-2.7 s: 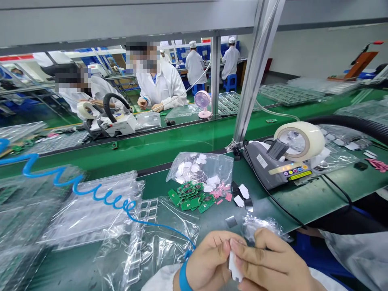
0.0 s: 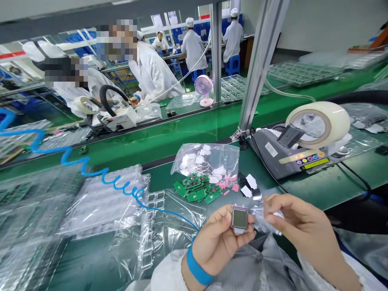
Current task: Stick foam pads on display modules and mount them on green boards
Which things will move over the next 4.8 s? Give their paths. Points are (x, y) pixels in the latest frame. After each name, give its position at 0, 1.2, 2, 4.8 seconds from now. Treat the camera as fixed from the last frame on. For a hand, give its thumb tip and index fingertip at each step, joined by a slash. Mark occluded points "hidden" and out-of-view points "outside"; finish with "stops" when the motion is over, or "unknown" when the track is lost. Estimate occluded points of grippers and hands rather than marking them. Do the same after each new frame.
small display module in clear frame: (240, 219) (210, 228) hidden hidden
green circuit board: hidden (212, 191) (210, 233) (150, 149)
left hand: (234, 212)/(241, 215) (207, 223)/(210, 226) (228, 242)/(209, 196) (165, 192)/(165, 190)
right hand: (265, 214)/(269, 216) (217, 192)/(218, 192) (236, 240)/(227, 228) (215, 245)/(206, 247)

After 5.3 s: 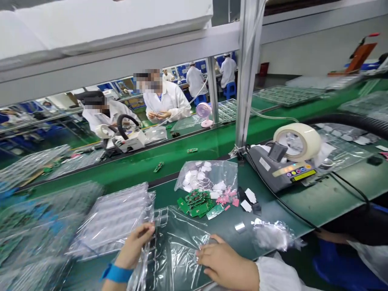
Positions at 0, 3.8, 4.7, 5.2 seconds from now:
dark display glass panel: hidden (286, 234) (221, 227) (227, 232)
left hand: (158, 226)/(154, 233) (295, 269)/(292, 245) (213, 264)/(224, 250) unknown
right hand: (203, 278)/(196, 271) (300, 229)/(285, 202) (228, 221)/(232, 228) unknown

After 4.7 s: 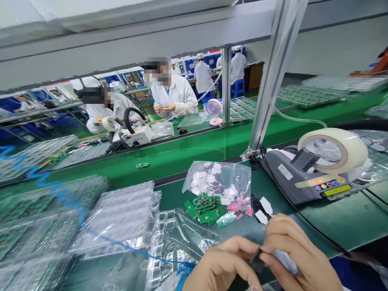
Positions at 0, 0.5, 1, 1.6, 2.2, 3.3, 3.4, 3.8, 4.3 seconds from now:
dark display glass panel: (256, 257) (264, 263) (272, 269) (276, 246) hidden (278, 247) (280, 247) (286, 256) (287, 258)
clear plastic display frame: hidden hidden hidden (267, 274) (283, 285) (272, 287) outside outside outside
wad of clear tape and peeled film: hidden hidden hidden (283, 247) hidden (300, 248) (306, 253) (313, 259) (312, 261)

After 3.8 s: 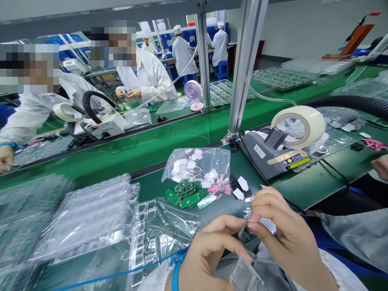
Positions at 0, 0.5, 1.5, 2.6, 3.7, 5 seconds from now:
dark display glass panel: (244, 229) (246, 230) (241, 222) (224, 239) (219, 236) (223, 233)
clear plastic display frame: (246, 276) (249, 276) (226, 237) (223, 244) (219, 238) (224, 235)
left hand: outside/(256, 266) outside/(258, 266) (215, 237)/(237, 233) (219, 249)/(227, 228) (215, 233)/(228, 224) (215, 229)/(227, 223)
right hand: (251, 219)/(255, 230) (251, 221)/(254, 232) (258, 227)/(254, 213) (231, 254)/(219, 227) (226, 217)/(226, 230) (241, 184)/(244, 185)

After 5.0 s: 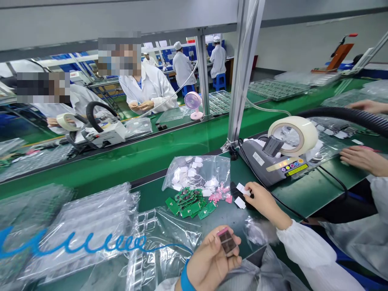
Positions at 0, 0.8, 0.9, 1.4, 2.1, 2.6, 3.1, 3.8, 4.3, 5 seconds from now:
dark display glass panel: (227, 242) (228, 245) (229, 244) (224, 234) (230, 242) (236, 249) hidden hidden hidden hidden
clear plastic display frame: (227, 244) (229, 247) (230, 246) (225, 236) (231, 245) (236, 251) hidden hidden hidden hidden
pink connector strip: (222, 231) (224, 234) (225, 233) (221, 225) (228, 230) (237, 238) hidden hidden hidden hidden
white foam pad: (242, 189) (238, 233) (238, 234) (235, 226) (246, 235) (252, 232) (238, 260) (225, 256) (226, 257) (217, 270)
left hand: (219, 238)/(230, 231) (219, 241)/(228, 237) (219, 239)/(226, 236) (216, 226)/(229, 226) (222, 233)/(243, 229) (223, 230)/(246, 249) (228, 228)/(247, 261) (219, 243)/(230, 250) (221, 245)/(236, 250) (211, 250)/(221, 252)
right hand: (242, 191)/(245, 192) (238, 225)/(229, 223) (242, 226)/(229, 221) (250, 228)/(244, 234) (254, 232)/(235, 229) (257, 238)/(248, 223) (246, 264)/(240, 266) (236, 274)/(228, 267) (235, 255)/(223, 245) (224, 285)/(216, 258)

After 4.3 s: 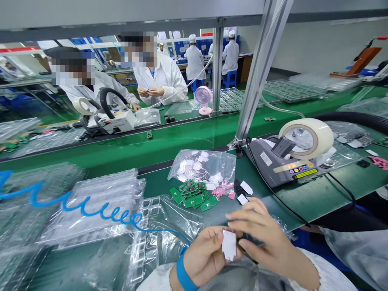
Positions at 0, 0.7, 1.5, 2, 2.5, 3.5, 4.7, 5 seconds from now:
dark display glass panel: hidden hidden (236, 230) (234, 223) (229, 219) (193, 215) hidden hidden
clear plastic display frame: hidden hidden (236, 232) (233, 226) (229, 222) (193, 215) hidden hidden
white foam pad: (229, 245) (220, 255) hidden hidden hidden (192, 215) hidden hidden
green circuit board: hidden hidden hidden hidden (209, 203) (217, 216) (226, 243) (226, 244)
piece of clear tape: hidden hidden (304, 181) (238, 220) (244, 221) hidden hidden hidden
left hand: (226, 233)/(239, 240) (214, 237)/(222, 240) (232, 228)/(235, 228) (227, 220)/(230, 226) (224, 218)/(224, 226) (197, 220)/(193, 215) (231, 254)/(215, 198) (233, 260)/(218, 200)
right hand: (238, 243)/(227, 233) (227, 268)/(218, 245) (306, 175)/(298, 179) (240, 225)/(246, 235) (234, 215)/(236, 219) (225, 217)/(224, 214) (248, 248)/(231, 235) (239, 246)/(226, 250)

